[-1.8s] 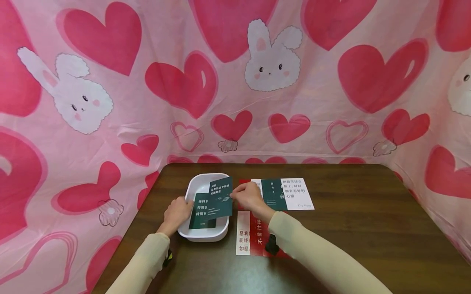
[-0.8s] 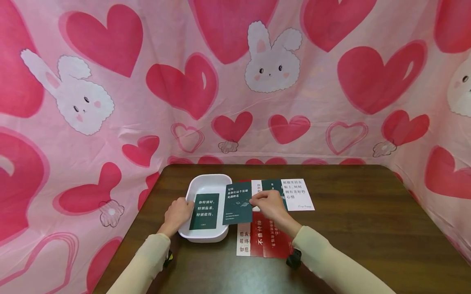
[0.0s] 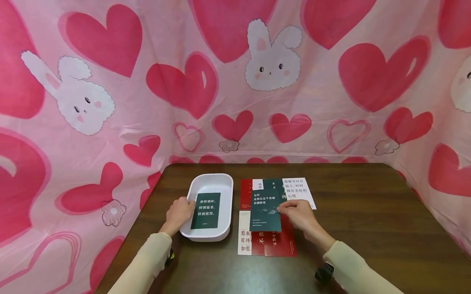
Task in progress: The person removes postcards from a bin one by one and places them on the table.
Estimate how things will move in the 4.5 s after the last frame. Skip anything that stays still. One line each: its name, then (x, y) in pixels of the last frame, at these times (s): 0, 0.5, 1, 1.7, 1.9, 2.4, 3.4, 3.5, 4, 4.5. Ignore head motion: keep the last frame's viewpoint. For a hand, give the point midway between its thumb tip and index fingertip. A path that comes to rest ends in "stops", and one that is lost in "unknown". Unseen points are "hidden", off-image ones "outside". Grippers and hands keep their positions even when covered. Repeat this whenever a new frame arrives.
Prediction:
dark green postcard with small white text and planet drawing: (266, 211) (276, 218) (287, 230) (292, 233) (291, 232) (287, 229) (290, 229) (290, 229) (287, 222) (287, 222)
right hand: (280, 210) (293, 221) (305, 231) (309, 235) (308, 234) (308, 234) (307, 234) (307, 233) (307, 227) (303, 212)

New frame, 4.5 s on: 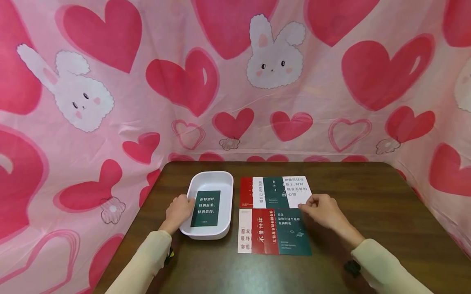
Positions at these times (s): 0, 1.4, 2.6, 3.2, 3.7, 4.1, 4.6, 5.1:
dark green postcard with three lines of large white text: (206, 208) (206, 208) (206, 208) (203, 206) (201, 206) (204, 203) (211, 198) (221, 195)
right hand: (304, 211) (254, 169) (205, 202) (208, 201) (210, 205) (213, 200) (221, 195) (232, 193)

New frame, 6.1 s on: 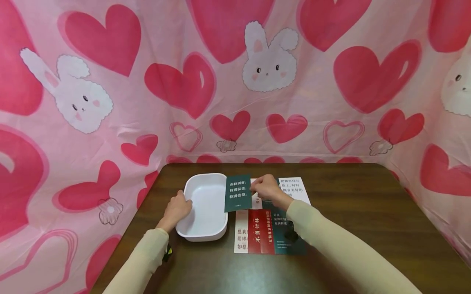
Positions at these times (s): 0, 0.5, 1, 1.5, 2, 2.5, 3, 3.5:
dark green postcard with three lines of large white text: (238, 193) (252, 198) (273, 206) (290, 217) (300, 227) (303, 231) stops
right hand: (250, 190) (265, 195) (286, 204) (304, 216) (314, 226) (318, 229) stops

